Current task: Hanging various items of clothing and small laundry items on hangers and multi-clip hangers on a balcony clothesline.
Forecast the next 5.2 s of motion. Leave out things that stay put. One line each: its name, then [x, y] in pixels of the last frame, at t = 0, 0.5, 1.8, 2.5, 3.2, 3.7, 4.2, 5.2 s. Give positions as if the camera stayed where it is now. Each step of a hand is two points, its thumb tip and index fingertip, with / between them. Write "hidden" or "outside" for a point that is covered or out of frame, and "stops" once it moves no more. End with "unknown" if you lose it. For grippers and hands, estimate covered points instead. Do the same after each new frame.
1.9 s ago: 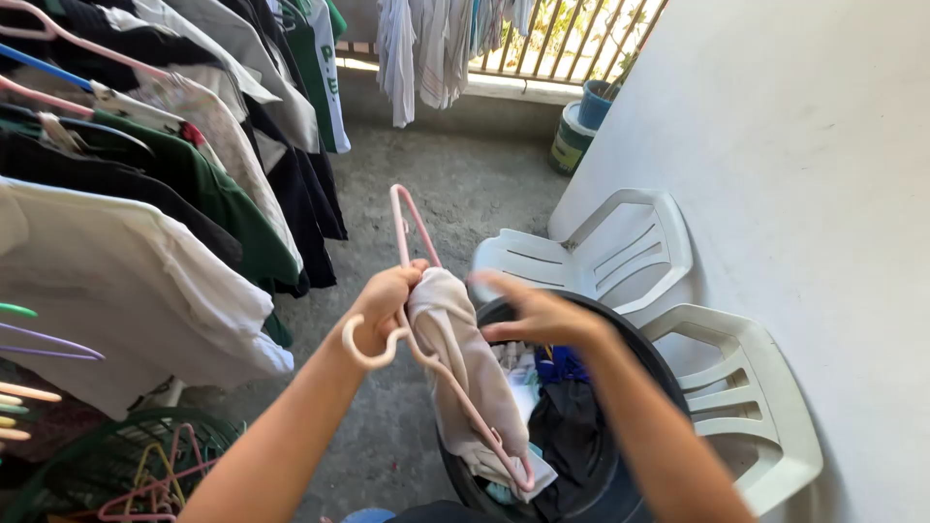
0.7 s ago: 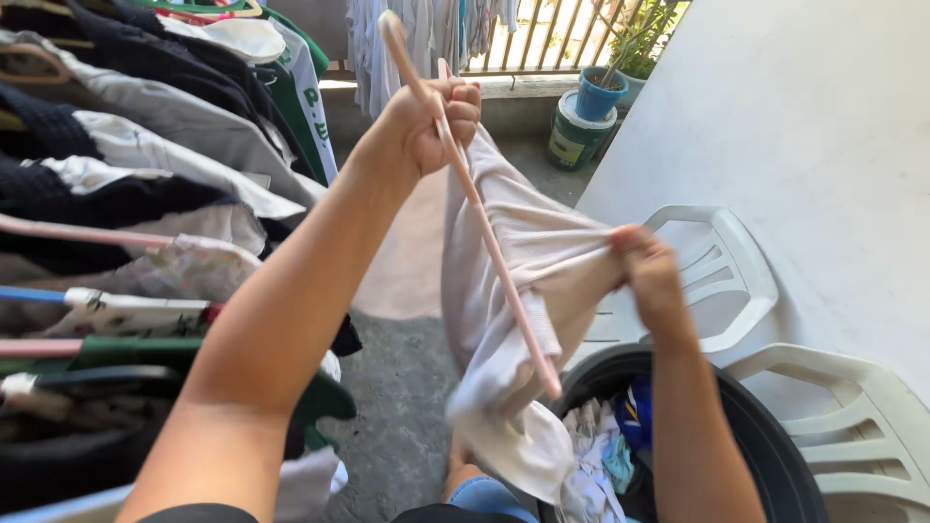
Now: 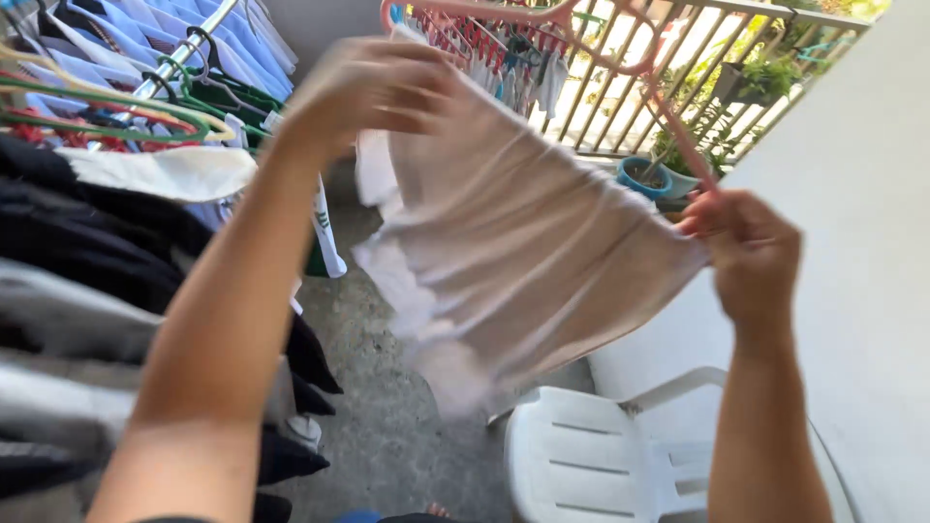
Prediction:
pink plastic hanger: [581, 73] [528, 78] outside outside outside outside [357, 15] [330, 76]
pale beige cloth: [509, 254] [496, 186] [428, 82] [438, 75] [438, 75] [442, 81] [412, 106] [391, 137]
blue multi-clip hanger with socks: hidden [393, 10] [393, 10] outside outside stops
left hand: [424, 63]/[444, 64] [384, 7]/[396, 14] [410, 196]/[408, 188] [413, 220]/[413, 218] [423, 215]/[423, 214] [425, 215]/[426, 215] [435, 205]/[437, 205] [430, 212]/[428, 210]
right hand: [705, 204]/[694, 208] [695, 167]/[687, 179] [453, 47]/[455, 54] [487, 48]/[481, 30] [446, 43]/[452, 16] [447, 51]/[448, 55] [395, 69]/[396, 72] [404, 115]/[403, 91]

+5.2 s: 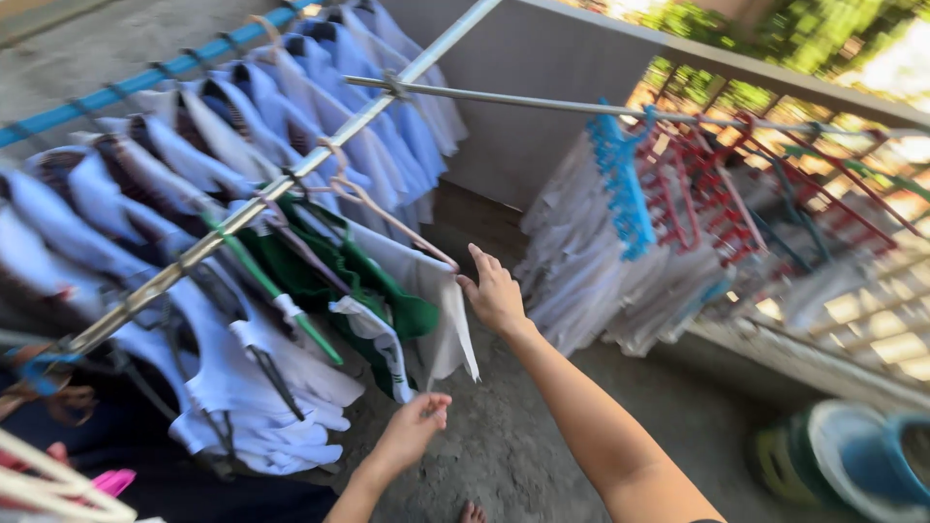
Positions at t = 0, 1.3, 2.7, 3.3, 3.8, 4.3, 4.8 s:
left hand: [445, 417]/[450, 405] outside outside outside outside outside outside
right hand: [458, 280]/[472, 244] outside unknown

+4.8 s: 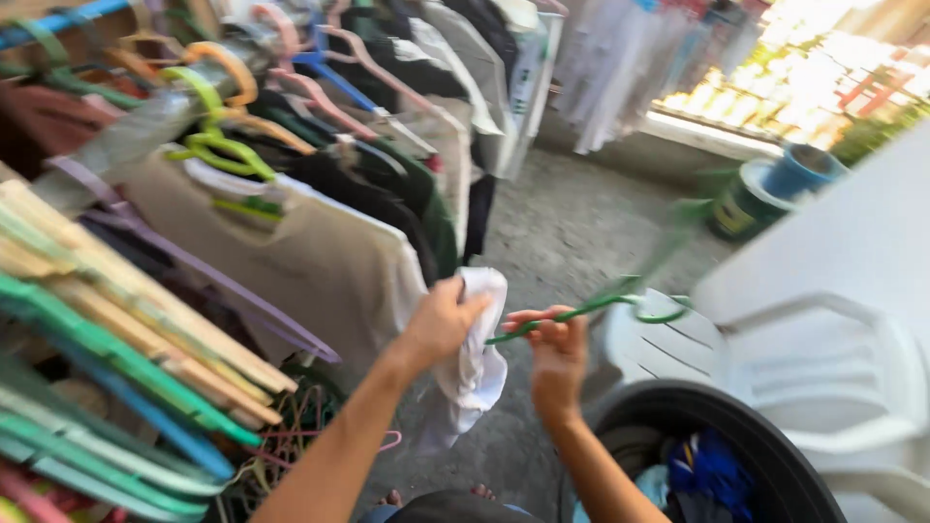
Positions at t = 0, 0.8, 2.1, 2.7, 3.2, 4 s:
white shorts: [468, 356] [554, 310] [572, 178] [621, 78] [566, 43] hidden
green plastic hanger: [610, 298] [610, 272] [608, 122] outside outside hidden
left hand: [488, 296]/[488, 289] [492, 223]/[503, 220] [579, 116]/[588, 112] [567, 122]/[569, 113] [563, 113]/[565, 107] [662, 189]/[669, 194]
right hand: [539, 322]/[538, 313] [680, 352]/[678, 334] [625, 181]/[627, 185] [656, 32]/[654, 43] [611, 20]/[612, 25] [620, 294]/[620, 297]

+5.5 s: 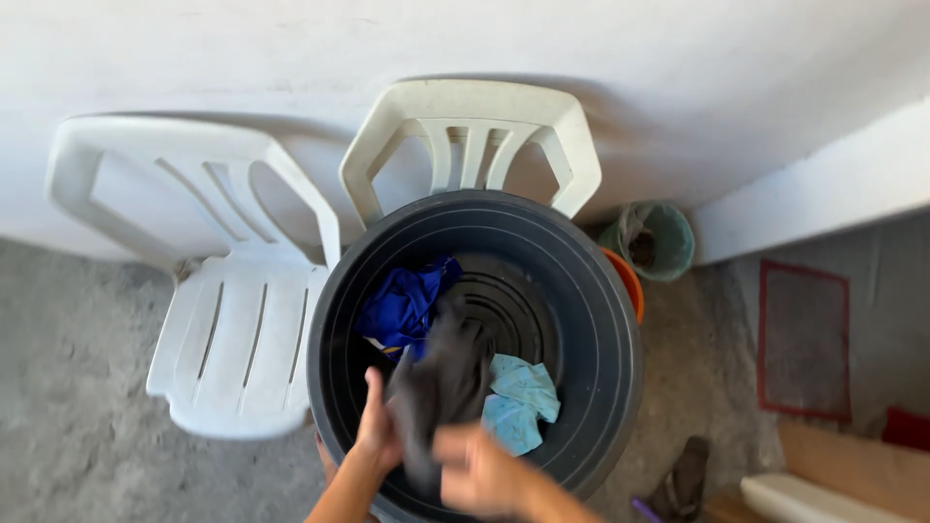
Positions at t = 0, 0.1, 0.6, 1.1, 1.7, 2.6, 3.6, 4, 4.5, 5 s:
black shorts: [440, 389] [446, 430] outside outside outside outside outside outside outside outside
left hand: [379, 365]/[437, 374] [414, 362]/[462, 366] outside outside outside outside unknown
right hand: [446, 455]/[434, 448] outside outside outside outside unknown

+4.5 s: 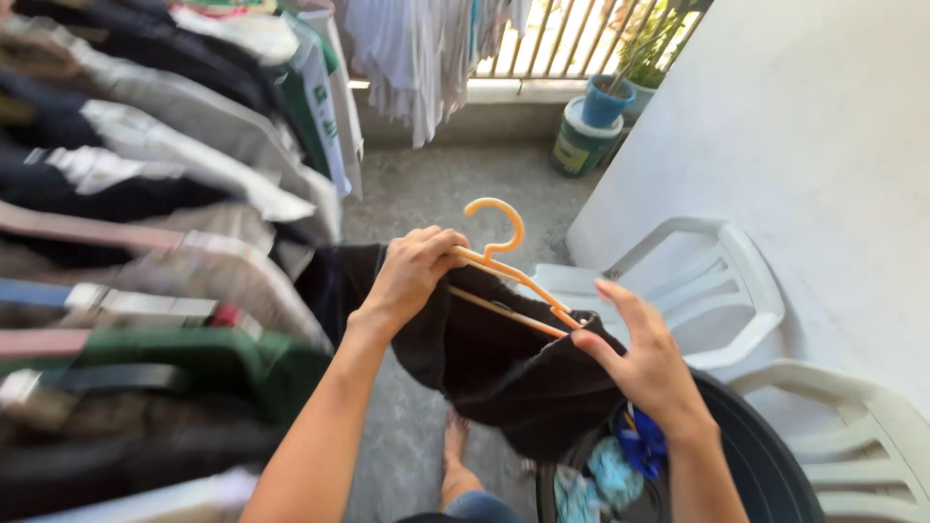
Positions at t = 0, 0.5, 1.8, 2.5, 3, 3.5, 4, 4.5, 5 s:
white shorts: [389, 51] [389, 51] [389, 51] [378, 25] [409, 8] stops
black shorts: [487, 356] [487, 227] [376, 11] [346, 1] [379, 10] stops
peach plastic hanger: [501, 279] [506, 151] outside outside outside stops
royal blue garment: [644, 440] [644, 440] [644, 440] [644, 440] [644, 440] [644, 440] [644, 440] [644, 440] [763, 431]
mint dotted underwear: [577, 497] [577, 497] [577, 497] [577, 497] [577, 497] [577, 497] [577, 497] [663, 522] outside
light teal underwear: [615, 472] [615, 472] [615, 472] [615, 472] [615, 472] [615, 472] [615, 472] [615, 472] [672, 467]
left hand: [464, 258]/[463, 244] [463, 163]/[483, 160] [392, 8]/outside [363, 21]/outside [400, 34]/[370, 2] [476, 183]/[482, 180] [545, 264]/[552, 269] [636, 352]/[644, 361] [697, 422]/[713, 424]
right hand: [589, 330]/[606, 288] [551, 215]/[542, 215] outside outside [429, 10]/outside [499, 153]/[495, 145] [617, 317]/[622, 313] [632, 462]/[664, 485] outside

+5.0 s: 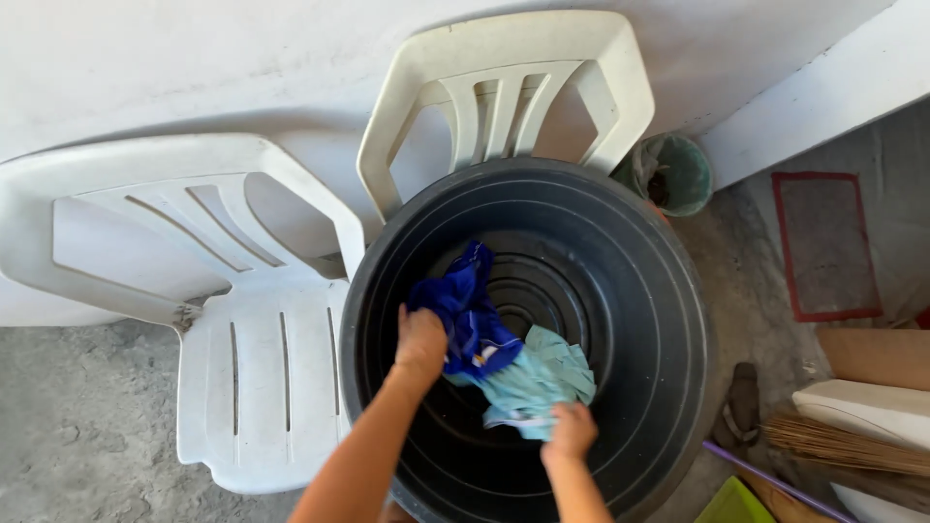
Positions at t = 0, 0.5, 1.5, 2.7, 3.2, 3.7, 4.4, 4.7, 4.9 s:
royal blue garment: [465, 317] [370, 381] outside outside outside hidden hidden hidden hidden
mint dotted underwear: [538, 381] [652, 424] hidden hidden hidden hidden hidden hidden hidden
light teal underwear: [494, 389] [670, 504] outside outside outside outside outside hidden hidden
left hand: [435, 339]/[435, 314] [337, 331]/[385, 326] outside unknown
right hand: [557, 407]/[560, 405] [646, 392]/[634, 392] outside outside outside unknown

